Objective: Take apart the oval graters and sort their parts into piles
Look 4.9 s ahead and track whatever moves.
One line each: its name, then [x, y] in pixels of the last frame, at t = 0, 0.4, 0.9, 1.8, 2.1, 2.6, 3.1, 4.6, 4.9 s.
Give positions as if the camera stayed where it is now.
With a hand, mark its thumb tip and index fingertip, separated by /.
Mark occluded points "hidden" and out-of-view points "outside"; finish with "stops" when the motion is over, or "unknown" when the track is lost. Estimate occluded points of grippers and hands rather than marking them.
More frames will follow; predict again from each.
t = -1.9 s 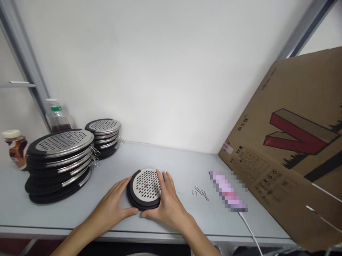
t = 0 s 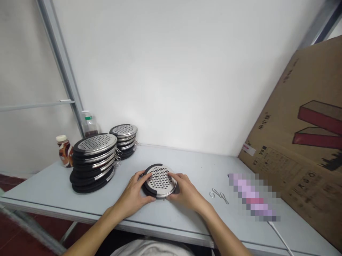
black plastic grater base: [155, 185] [157, 174] [152, 187] [157, 200] [157, 200] [158, 198] [158, 197] [162, 195] [161, 193]
perforated steel grater lid: [161, 180] [160, 168] hidden hidden hidden hidden hidden hidden hidden
small metal hanging clip: hidden hidden [170, 185] [173, 183] [172, 182] [171, 180] [171, 178] [170, 171] [161, 177]
left hand: [151, 197]/[151, 174] [149, 174]/[147, 169] [145, 175]/[145, 177] [166, 181]/[167, 177] [168, 185]/[167, 179] [168, 183]/[167, 177] [167, 183]/[168, 176] [167, 173]/[167, 162] [162, 178]/[164, 174]
right hand: [172, 199]/[169, 175] [169, 168]/[170, 169] [173, 189]/[168, 179] [175, 183]/[170, 183] [175, 183]/[171, 186] [174, 180]/[171, 185] [175, 178]/[171, 183] [174, 171]/[172, 175] [162, 175]/[160, 177]

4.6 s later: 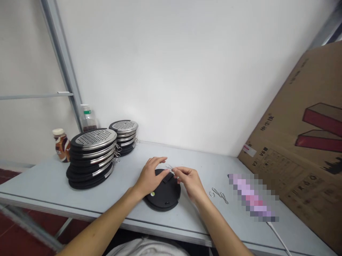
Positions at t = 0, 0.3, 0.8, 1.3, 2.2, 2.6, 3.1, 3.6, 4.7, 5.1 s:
black plastic grater base: [162, 191] [163, 190] [163, 190] [163, 190] [163, 190] [163, 190] [163, 190] [163, 190] [152, 179] [150, 186]
perforated steel grater lid: hidden hidden hidden hidden hidden hidden hidden hidden [158, 180] [168, 187]
small metal hanging clip: [170, 168] [163, 172] [164, 170] [165, 176] [167, 183] [168, 180] [170, 181] [220, 193] [223, 190] [223, 190]
small metal S-hook: hidden [161, 173] [162, 167] [163, 176] [164, 181] [166, 179] [167, 179] hidden hidden hidden
left hand: [167, 169]/[167, 159] [162, 175]/[164, 171] [158, 168]/[160, 169] [163, 175]/[164, 182] [165, 181]/[164, 181] [166, 182]/[168, 182] [166, 181]/[168, 182] [201, 200]/[201, 204] [144, 173]/[147, 180] [147, 177]/[150, 183]
right hand: [174, 168]/[172, 171] [162, 172]/[160, 173] [166, 167]/[160, 163] [167, 175]/[164, 175] [170, 186]/[162, 184] [173, 185]/[164, 177] [169, 181]/[164, 183] [227, 195]/[222, 196] [166, 173]/[168, 170] [171, 171]/[170, 173]

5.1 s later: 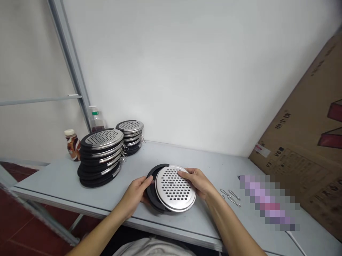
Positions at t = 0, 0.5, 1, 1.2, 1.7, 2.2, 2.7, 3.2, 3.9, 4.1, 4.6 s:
black plastic grater base: [158, 188] [160, 185] [178, 194] stops
perforated steel grater lid: [175, 188] [196, 182] [181, 166] [190, 165] [187, 149] [182, 154] [196, 150] [179, 154] [183, 155] [194, 154] [182, 153]
olive metal tray: hidden hidden [177, 166] [185, 167] [184, 149] [163, 143] [157, 157] [155, 164] stops
patterned perforated insert disc: hidden hidden hidden hidden hidden [179, 155] [193, 150] [175, 154] [161, 150] [162, 143] [158, 147]
left hand: [154, 177]/[157, 184] [151, 176]/[148, 173] [180, 186]/[174, 157] [185, 183]/[179, 157] [182, 161]/[184, 146] [154, 140]/[161, 142] [152, 150]/[151, 151] [178, 164]/[176, 151] [154, 143]/[157, 148] [159, 140]/[158, 140] [155, 146]/[153, 143]
right hand: [178, 172]/[178, 174] [194, 163]/[194, 164] unknown

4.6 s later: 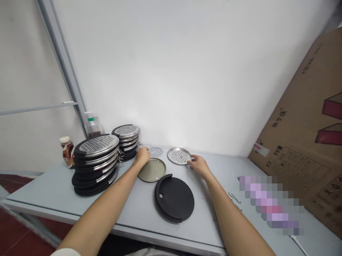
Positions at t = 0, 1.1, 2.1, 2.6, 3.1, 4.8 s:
black plastic grater base: [174, 198] [215, 168] [212, 162] stops
black plastic grater base: [94, 149] [94, 149] [94, 149] [93, 149] [111, 138] [177, 202]
perforated steel grater lid: [98, 144] [98, 144] [98, 144] [98, 145] [119, 135] hidden
left hand: [152, 150]/[150, 147] [147, 164]/[155, 161] [148, 159]/[157, 156] [93, 141]/[85, 146] [99, 123]/[96, 120] [187, 158]/[181, 145]
right hand: [188, 161]/[189, 155] [227, 161]/[227, 162] [200, 163]/[200, 158] [192, 153]/[190, 150] [180, 149]/[175, 146] [187, 150]/[180, 148]

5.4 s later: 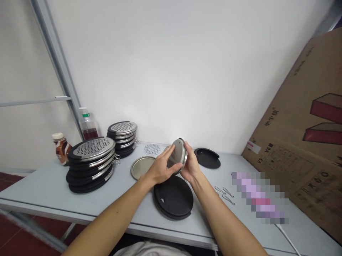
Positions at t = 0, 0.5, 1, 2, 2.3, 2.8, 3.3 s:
perforated steel grater lid: [184, 155] [182, 154] [179, 151] [178, 150] [175, 151] [173, 152] [177, 152]
bronze-toned metal tray: [177, 156] [154, 144] [152, 148] [148, 169] stops
patterned perforated insert disc: hidden [181, 152] [178, 149] [179, 149] [174, 150] [170, 151] hidden
left hand: [180, 165]/[177, 146] [146, 136]/[158, 139] [147, 148]/[147, 140] [138, 161]/[142, 159] [145, 155]/[145, 150] [169, 159]/[169, 150] unknown
right hand: [185, 142]/[177, 145] [197, 143]/[180, 143] [182, 147]/[180, 147] [188, 146]/[184, 148] [186, 146]/[179, 147] [183, 145]/[174, 148] [184, 150]/[184, 149]

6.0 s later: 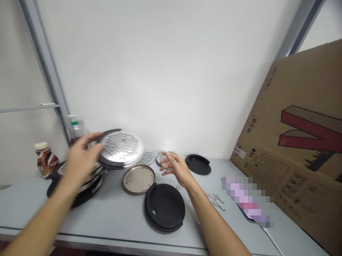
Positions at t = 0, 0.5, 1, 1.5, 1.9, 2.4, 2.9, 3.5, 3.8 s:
black plastic grater base: [114, 152] [159, 173] [172, 207] [176, 205] stops
perforated steel grater lid: [121, 147] [175, 167] [184, 156] [170, 160] [183, 155] [180, 158] [180, 158] [176, 158] [177, 158]
silver metal tray: hidden hidden [181, 158] [167, 162] [176, 157] [174, 160] [173, 160] [158, 149] [151, 151]
left hand: [115, 146]/[115, 137] [154, 170]/[154, 156] [164, 205]/[161, 190] [168, 173]/[158, 149] [180, 169]/[176, 149] [179, 174]/[175, 152] [175, 173]/[174, 153] [148, 149]/[160, 150] [143, 148]/[146, 146]
right hand: [166, 155]/[161, 156] [179, 159]/[177, 159] [185, 152]/[186, 153] [171, 154]/[170, 155] [186, 146]/[173, 148] [183, 149]/[174, 152] [181, 149]/[174, 152] [186, 148]/[174, 150] [193, 148]/[176, 148]

